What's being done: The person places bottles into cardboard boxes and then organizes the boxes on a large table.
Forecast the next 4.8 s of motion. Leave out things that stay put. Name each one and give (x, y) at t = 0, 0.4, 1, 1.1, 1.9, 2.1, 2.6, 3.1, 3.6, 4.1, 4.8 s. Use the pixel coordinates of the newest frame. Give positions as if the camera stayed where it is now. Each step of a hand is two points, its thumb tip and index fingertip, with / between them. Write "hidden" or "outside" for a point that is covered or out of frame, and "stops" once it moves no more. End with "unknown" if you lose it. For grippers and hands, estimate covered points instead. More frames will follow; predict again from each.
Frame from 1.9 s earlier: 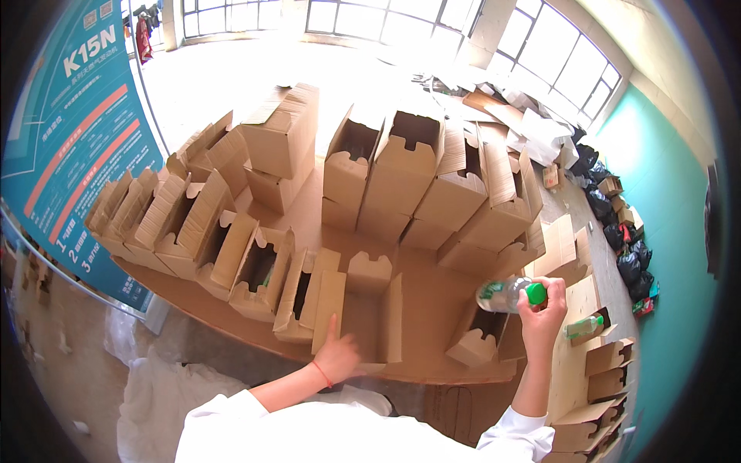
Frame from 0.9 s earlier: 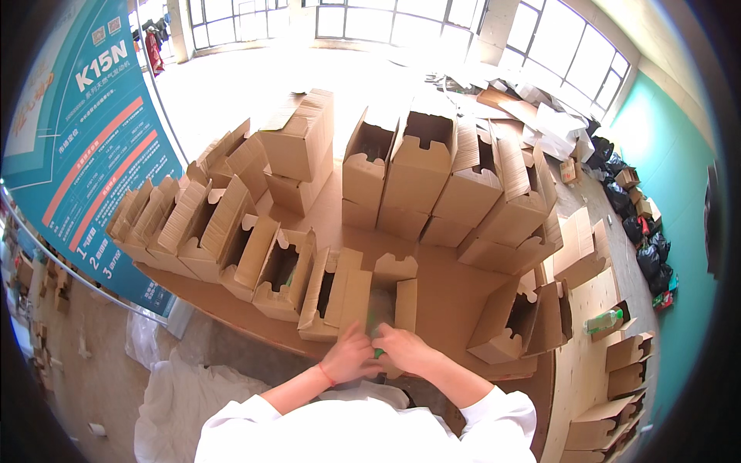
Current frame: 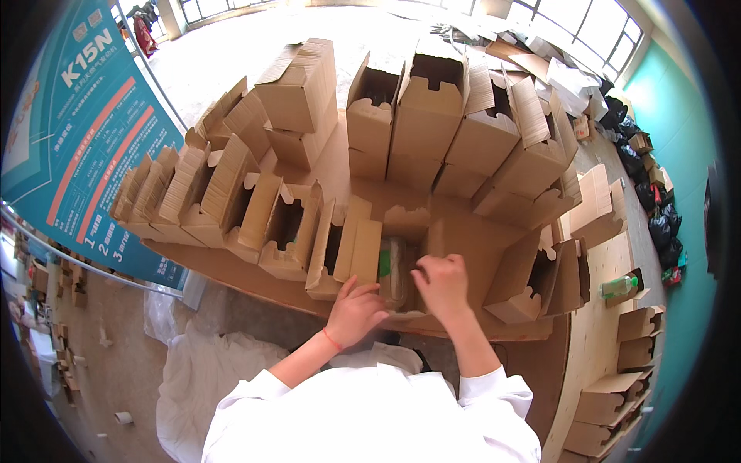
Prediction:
cardboard box: (394, 264) (402, 267) (402, 264) (404, 265) (386, 259) (386, 258) (376, 259) stops
cardboard box: (523, 275) (523, 275) (523, 275) (523, 275) (530, 277) (462, 261) (442, 266) (442, 273) (446, 274) (441, 263) hidden
left hand: (384, 315)/(385, 302) (387, 300)/(388, 262) (414, 317)/(418, 278) (413, 318)/(418, 280) (413, 312)/(409, 270) (415, 314)/(406, 265) (405, 297)/(415, 277) (425, 318)/(423, 291) (421, 321)/(413, 307) (424, 314)/(412, 302) unknown
right hand: (414, 275)/(422, 274) (416, 237)/(426, 206) (408, 239)/(420, 218) (419, 245)/(424, 233) (516, 270)/(522, 269) (442, 272)/(445, 283) (422, 306)/(429, 310) (454, 268)/(458, 233) (457, 251)/(461, 228) (561, 296)/(575, 282) (566, 285)/(571, 287)

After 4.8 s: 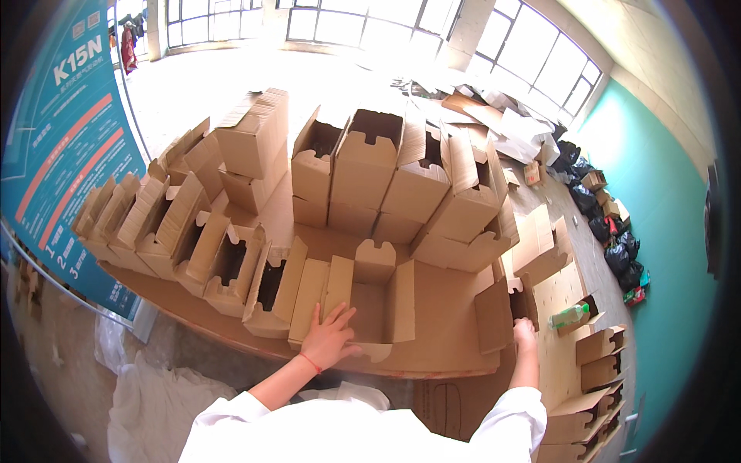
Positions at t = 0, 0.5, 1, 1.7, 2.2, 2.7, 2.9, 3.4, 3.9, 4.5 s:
clear bottle with green cap: hidden hidden hidden hidden (526, 301) (379, 298) (364, 300) (362, 302) hidden hidden
right hand: (509, 321)/(516, 321) (508, 306)/(510, 297) (517, 331)/(511, 328) (505, 323)/(512, 322) (530, 300)/(541, 292) (388, 311)/(400, 295) (366, 333)/(369, 321) (384, 289)/(386, 270) (378, 268)/(394, 239) (381, 263)/(385, 252)

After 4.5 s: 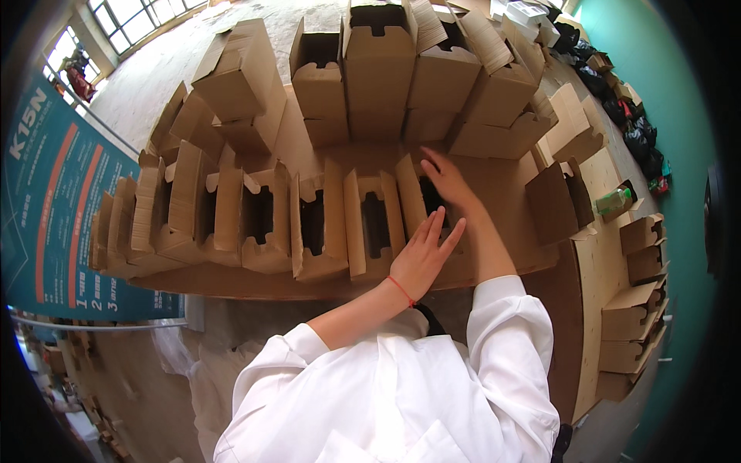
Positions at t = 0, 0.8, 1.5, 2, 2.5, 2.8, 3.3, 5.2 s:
cardboard box: (431, 203) (417, 210) (410, 207) (428, 204) (424, 220) stops
chair covered with white cloth: (220, 388) (220, 388) (220, 388) (220, 388) (220, 388) (261, 422) (271, 422) (474, 381)
left hand: (430, 252)/(456, 219) (445, 261)/(432, 220) (432, 254)/(414, 215) (457, 240)/(438, 212) (321, 407)/(329, 408) (309, 405)/(303, 407) (326, 418)/(322, 417) (437, 291)/(449, 262)
right hand: (422, 166)/(421, 153) (405, 183)/(406, 162) (444, 204)/(445, 181) (482, 206)/(486, 184) (457, 245)/(454, 231) (463, 243)/(461, 230) (464, 243)/(464, 234) (455, 356)/(458, 348)

